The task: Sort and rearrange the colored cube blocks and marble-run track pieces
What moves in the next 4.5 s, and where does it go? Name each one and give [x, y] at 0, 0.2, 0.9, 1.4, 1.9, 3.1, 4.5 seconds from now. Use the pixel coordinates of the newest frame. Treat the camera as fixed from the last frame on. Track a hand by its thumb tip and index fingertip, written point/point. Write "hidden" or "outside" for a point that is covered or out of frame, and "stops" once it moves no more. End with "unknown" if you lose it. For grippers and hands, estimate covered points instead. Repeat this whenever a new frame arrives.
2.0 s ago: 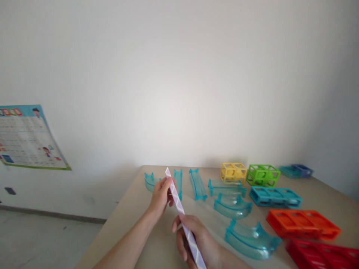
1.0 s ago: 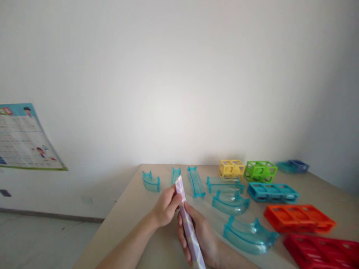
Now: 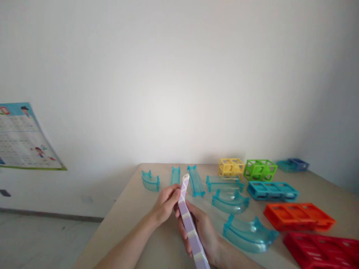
purple and white snake twist puzzle: [190, 227] [190, 227] [189, 226] [190, 228] [199, 225] [191, 221] [187, 231]
left hand: [181, 190]/[186, 196] [181, 189]/[187, 193] [180, 192]/[184, 190] [179, 189]/[183, 180] [184, 206]/[191, 196] [189, 195]/[191, 206] [187, 203]/[185, 209]
right hand: [186, 199]/[171, 210] [185, 200]/[171, 211] [185, 203]/[173, 217] [184, 209]/[173, 218] [192, 201]/[196, 229] [188, 198]/[184, 220] [177, 212]/[179, 231]

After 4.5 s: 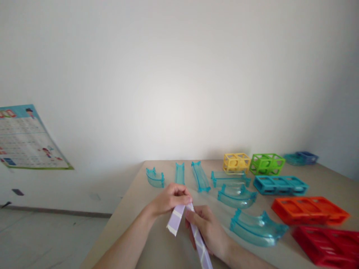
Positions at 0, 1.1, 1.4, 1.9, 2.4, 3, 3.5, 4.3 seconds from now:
purple and white snake twist puzzle: [194, 226] [191, 213] [188, 207] [186, 208] [180, 216] [188, 218] [193, 210] [197, 213]
left hand: [193, 199]/[191, 204] [191, 190]/[186, 194] [187, 184]/[188, 186] [187, 193]/[191, 192] [185, 199]/[194, 198] [186, 202]/[195, 196] [192, 198]/[190, 195] [192, 202]/[189, 197]
right hand: [184, 208]/[186, 226] [188, 204]/[182, 211] [187, 208]/[181, 221] [185, 209]/[181, 229] [185, 222]/[180, 245] [188, 210]/[183, 229] [190, 200]/[187, 215] [190, 200]/[187, 215]

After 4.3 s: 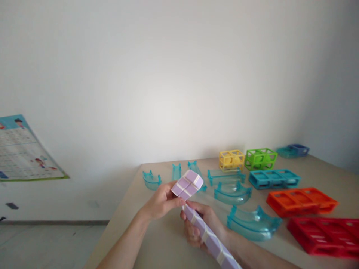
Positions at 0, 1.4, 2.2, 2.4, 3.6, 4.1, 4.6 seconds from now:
purple and white snake twist puzzle: [192, 214] [180, 203] [184, 213] [186, 214] [184, 209] [172, 218] [151, 181]
left hand: [187, 203]/[184, 198] [184, 186]/[187, 188] [188, 192]/[195, 192] [190, 199]/[195, 189] [186, 187]/[189, 198] [167, 175]/[171, 184] [174, 183]/[174, 190]

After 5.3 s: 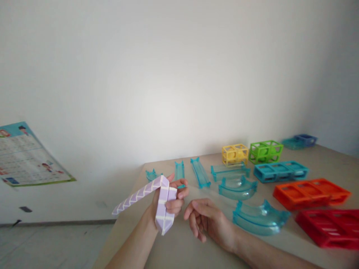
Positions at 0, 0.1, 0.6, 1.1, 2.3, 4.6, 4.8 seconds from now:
purple and white snake twist puzzle: [160, 194] [160, 193] [186, 210] [180, 211] [181, 207] [180, 237] [189, 230]
left hand: [175, 176]/[185, 185] [174, 173]/[184, 184] [181, 177]/[178, 195] [189, 189]/[184, 195] [189, 191]/[193, 197] [181, 192]/[193, 199] [189, 201]/[208, 216]
right hand: [192, 200]/[185, 219] [192, 200]/[185, 218] [193, 191]/[179, 210] [192, 197]/[187, 215] [193, 194]/[187, 212] [191, 205]/[191, 205] [200, 192]/[193, 186]

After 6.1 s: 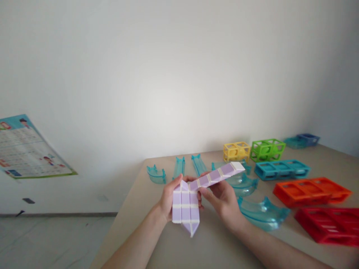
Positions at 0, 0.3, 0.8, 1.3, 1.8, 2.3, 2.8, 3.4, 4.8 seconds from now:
purple and white snake twist puzzle: [191, 199] [192, 200] [192, 202] [189, 201] [189, 203] [190, 205] [193, 202] [192, 201] [189, 217]
left hand: [182, 174]/[197, 181] [182, 173]/[197, 182] [182, 173]/[194, 183] [181, 173]/[192, 185] [182, 174]/[195, 186] [182, 173]/[199, 182] [182, 173]/[197, 183] [182, 173]/[193, 184] [197, 193]/[201, 201]
right hand: [201, 187]/[203, 179] [202, 187]/[203, 178] [202, 185]/[202, 181] [207, 179]/[205, 174] [207, 189]/[204, 184] [206, 187]/[205, 180] unknown

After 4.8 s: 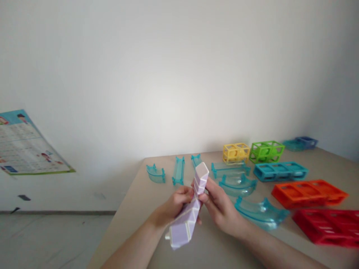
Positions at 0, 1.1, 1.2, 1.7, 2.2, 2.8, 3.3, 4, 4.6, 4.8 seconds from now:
purple and white snake twist puzzle: [188, 216] [199, 207] [199, 208] [192, 195] [182, 179] [176, 183] [177, 183] [179, 184] [180, 175] [184, 174]
left hand: [197, 192]/[201, 200] [193, 181]/[195, 188] [193, 180]/[195, 188] [183, 172]/[184, 178] [160, 166]/[184, 164] [155, 168]/[184, 169] [158, 166]/[184, 165] [165, 166]/[187, 166] [170, 168]/[176, 159] [176, 170]/[181, 161]
right hand: [201, 194]/[192, 192] [198, 185]/[198, 180] [198, 186]/[200, 182] [203, 185]/[194, 180] [194, 188]/[190, 186] [190, 197]/[188, 210] [188, 202]/[195, 212] [191, 204]/[196, 216] [197, 187]/[195, 184] [198, 184]/[202, 178]

